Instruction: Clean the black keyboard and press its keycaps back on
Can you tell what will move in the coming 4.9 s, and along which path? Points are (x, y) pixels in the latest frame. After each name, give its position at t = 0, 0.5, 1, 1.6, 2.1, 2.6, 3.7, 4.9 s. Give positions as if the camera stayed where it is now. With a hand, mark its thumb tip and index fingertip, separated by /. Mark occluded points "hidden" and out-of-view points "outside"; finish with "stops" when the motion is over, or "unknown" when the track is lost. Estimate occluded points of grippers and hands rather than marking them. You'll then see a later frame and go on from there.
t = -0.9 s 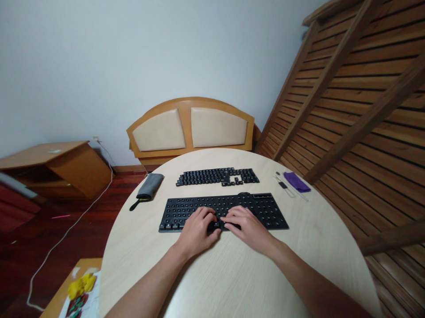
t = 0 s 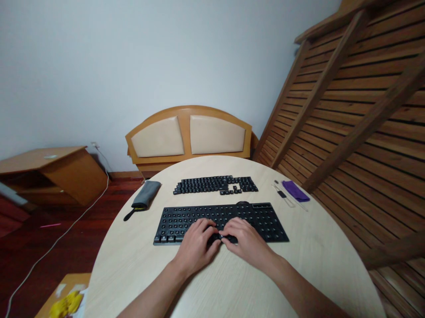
black keycap: (222, 193) (222, 193) (222, 193) (222, 193) (222, 193) (222, 193) (224, 209) (219, 234)
right hand: (224, 240)/(220, 237) (222, 240)/(221, 238) (222, 240)/(222, 239) (223, 239)/(223, 239) (223, 241)/(222, 241) (224, 234)/(222, 235) (225, 211)/(222, 207) (224, 239)/(217, 233)

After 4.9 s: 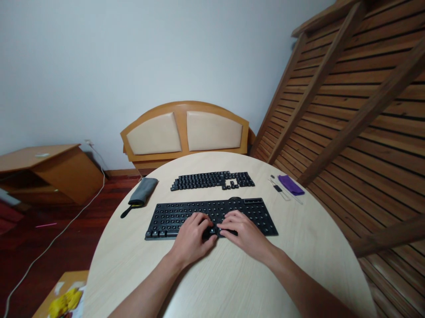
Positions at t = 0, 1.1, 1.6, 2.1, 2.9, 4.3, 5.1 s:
black keycap: (224, 188) (224, 188) (224, 188) (224, 188) (224, 188) (223, 225) (222, 229)
right hand: (221, 232)/(215, 227) (221, 235)/(220, 228) (221, 235)/(221, 231) (221, 235)/(220, 231) (228, 198)/(225, 196) (227, 229)/(223, 225) (225, 235)/(221, 227)

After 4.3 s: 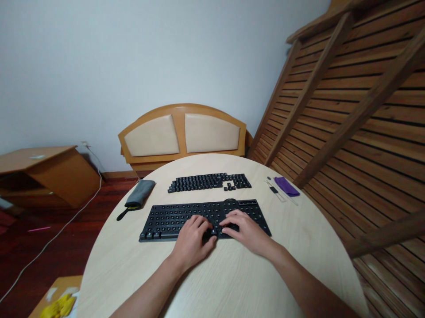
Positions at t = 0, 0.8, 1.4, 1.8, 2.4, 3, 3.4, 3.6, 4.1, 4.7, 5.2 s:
right hand: (223, 230)/(220, 226) (222, 236)/(217, 229) (223, 236)/(221, 230) (222, 235)/(222, 232) (223, 235)/(222, 231) (223, 234)/(223, 231) (223, 234)/(223, 232) (224, 235)/(223, 232) (223, 234)/(222, 231) (225, 215)/(222, 213) (228, 190)/(226, 187)

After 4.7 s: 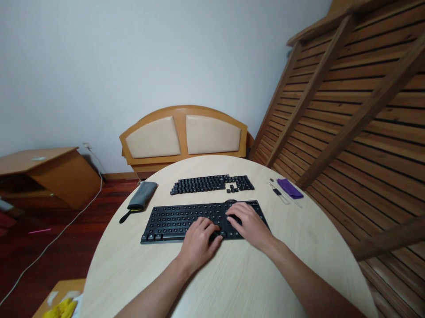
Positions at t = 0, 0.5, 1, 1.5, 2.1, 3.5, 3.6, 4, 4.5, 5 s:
black keycap: (228, 191) (228, 191) (229, 195) (234, 218) (232, 229) stops
right hand: (229, 218)/(226, 216) (231, 192)/(228, 189) (231, 195)/(230, 196) (236, 218)/(233, 218) (235, 230)/(231, 231) (234, 231)/(231, 230) (234, 230)/(232, 229) (234, 232)/(231, 230) (234, 234)/(231, 231) (233, 236)/(230, 231)

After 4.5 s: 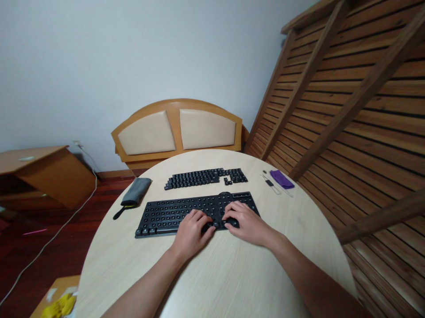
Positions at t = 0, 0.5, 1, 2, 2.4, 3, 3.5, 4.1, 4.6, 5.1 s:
right hand: (227, 224)/(224, 222) (226, 226)/(223, 222) (222, 229)/(220, 224) (221, 231)/(220, 226) stops

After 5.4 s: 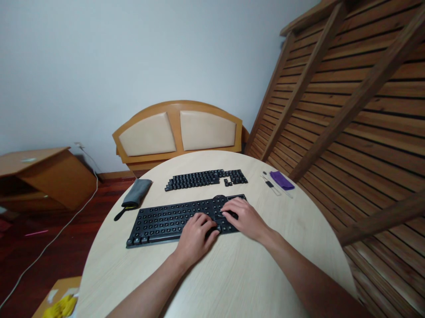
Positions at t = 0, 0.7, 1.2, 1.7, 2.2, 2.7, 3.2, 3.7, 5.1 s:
black keycap: (226, 185) (226, 184) (221, 204) (223, 222) (223, 223) (223, 224) (222, 225) stops
right hand: (225, 213)/(221, 213) (228, 185)/(226, 184) (221, 205)/(220, 205) (226, 225)/(224, 225) (226, 226)/(223, 225) (226, 228)/(223, 226) (226, 228)/(222, 226) stops

